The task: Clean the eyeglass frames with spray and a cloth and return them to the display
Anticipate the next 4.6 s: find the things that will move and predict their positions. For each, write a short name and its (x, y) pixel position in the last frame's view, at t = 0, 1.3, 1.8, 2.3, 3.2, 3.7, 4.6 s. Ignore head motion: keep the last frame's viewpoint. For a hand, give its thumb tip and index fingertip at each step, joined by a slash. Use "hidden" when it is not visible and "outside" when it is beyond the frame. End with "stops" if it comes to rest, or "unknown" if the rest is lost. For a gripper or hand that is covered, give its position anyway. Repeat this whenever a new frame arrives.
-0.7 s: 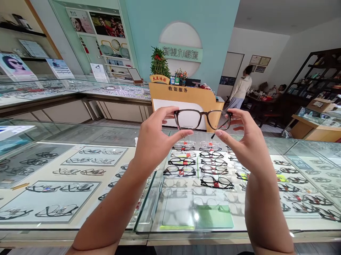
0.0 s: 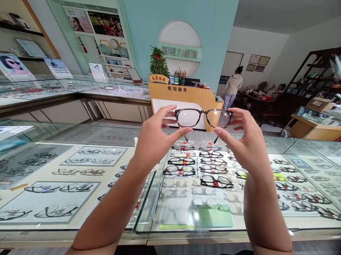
black eyeglasses with red tag: (204, 118) (190, 132) (189, 149) (191, 150) (194, 157) (193, 159) (191, 152)
left hand: (191, 129)/(178, 107) (186, 139)/(168, 118) (183, 154)/(170, 137) (187, 155)/(174, 138) (189, 162)/(186, 144) (191, 167)/(187, 146) (191, 158)/(189, 156)
right hand: (216, 129)/(226, 111) (205, 143)/(218, 117) (212, 145)/(207, 139) (210, 147)/(200, 144) (198, 158)/(196, 160) (199, 160)/(195, 162) (191, 160)/(188, 153)

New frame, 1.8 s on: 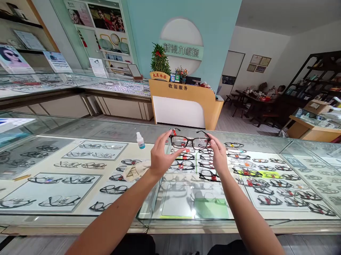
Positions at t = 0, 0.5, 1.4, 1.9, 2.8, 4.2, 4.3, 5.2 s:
black eyeglasses with red tag: (190, 142) (192, 143) (194, 149) (193, 151) (192, 146) (182, 173) stops
black eyeglasses with red tag: (181, 165) (181, 165) (181, 165) (181, 165) (181, 165) (181, 165) (181, 165) (188, 164)
left hand: (184, 148)/(172, 131) (188, 149)/(176, 133) (189, 155)/(187, 138) (191, 160)/(188, 140) (191, 152)/(190, 150) (180, 176)/(179, 178) (179, 176)/(179, 178) (182, 165)/(181, 167)
right hand: (211, 140)/(207, 134) (209, 142)/(200, 139) (198, 151)/(196, 153) (198, 153)/(195, 155) (192, 153)/(188, 147) (206, 143)/(214, 157) stops

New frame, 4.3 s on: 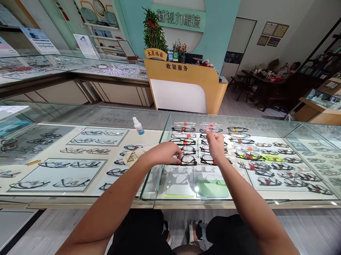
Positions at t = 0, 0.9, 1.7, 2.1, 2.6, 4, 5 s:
black eyeglasses with red tag: (186, 150) (185, 150) (187, 134) (187, 134) (184, 131) (179, 129) (187, 132)
left hand: (179, 162)/(179, 163) (181, 150)/(180, 153) (187, 134)/(186, 134) (187, 135)/(187, 135) (183, 131)/(182, 132) (180, 128)/(180, 129) (189, 137)/(187, 135)
right hand: (206, 128)/(215, 143) (208, 128)/(215, 143) (191, 139)/(193, 138) (191, 139)/(192, 140) (209, 128)/(207, 128) (191, 141)/(191, 139) (185, 145)/(186, 132)

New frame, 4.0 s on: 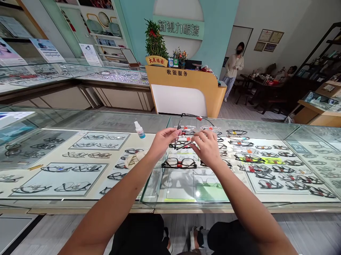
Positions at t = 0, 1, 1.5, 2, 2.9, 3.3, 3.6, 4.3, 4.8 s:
black eyeglasses with red tag: (180, 132) (187, 135) (194, 135) (201, 132) (193, 137) (185, 140) (187, 139) (196, 134) (197, 135)
small white spray bottle with blue label: (139, 130) (139, 130) (139, 130) (138, 130) (161, 136) (172, 139) (173, 139) (171, 135) (148, 129)
left hand: (181, 131)/(181, 132) (189, 140)/(187, 138) (180, 131)/(180, 130) (147, 128)/(139, 124) (153, 121)/(168, 141) (175, 132)/(176, 144) (176, 133)/(177, 144) (180, 135)/(179, 143) (154, 132)/(153, 130)
right hand: (191, 143)/(191, 142) (186, 147)/(187, 135) (189, 145)/(188, 136) (198, 137)/(194, 133) (194, 141)/(186, 139) (188, 146)/(179, 147) (189, 144)/(180, 146) (198, 136)/(189, 136) (200, 135)/(191, 136)

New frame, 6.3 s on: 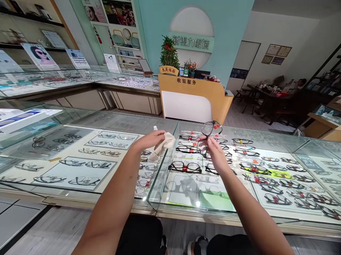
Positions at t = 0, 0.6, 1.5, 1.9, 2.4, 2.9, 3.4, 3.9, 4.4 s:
black eyeglasses with red tag: (206, 138) (202, 141) (197, 145) (195, 145) stops
beige cleaning cloth: (164, 144) (184, 141) (188, 143) (188, 145) (186, 147) (187, 145) stops
left hand: (167, 139)/(167, 140) (186, 131)/(187, 135) (188, 134)/(188, 137) (191, 136)/(192, 144) (190, 135)/(194, 141) (195, 145)/(195, 142) (190, 136)/(189, 143) (195, 141)/(191, 142) (196, 143)/(194, 142)
right hand: (208, 139)/(200, 139) (204, 142)/(196, 145) (199, 146)/(191, 154) (197, 148)/(189, 156) (193, 150)/(188, 159) (196, 149)/(189, 158) (192, 151)/(185, 161) (194, 150)/(187, 160) (194, 149)/(188, 160)

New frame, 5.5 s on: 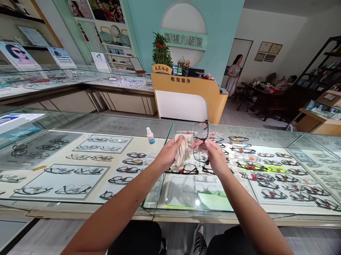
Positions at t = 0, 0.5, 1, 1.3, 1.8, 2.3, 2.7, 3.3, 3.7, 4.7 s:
beige cleaning cloth: (182, 151) (188, 159) (188, 160) (188, 159) (189, 158) (188, 157) (188, 157) (187, 157) (187, 159) (185, 158)
left hand: (183, 135)/(187, 141) (194, 146)/(196, 152) (194, 146)/(194, 154) (200, 153)/(195, 152) (200, 157)/(199, 147) (193, 144)/(195, 151) (199, 150)/(197, 145) (199, 152)/(196, 146) (195, 149)/(197, 147) (195, 146)/(194, 147)
right hand: (205, 140)/(194, 147) (202, 141)/(193, 147) (198, 143)/(187, 146) (197, 143)/(187, 146) (200, 141)/(192, 143) (197, 143)/(188, 145) (197, 141)/(189, 144) (198, 142)/(190, 147) (199, 140)/(191, 143) (195, 144)/(196, 159)

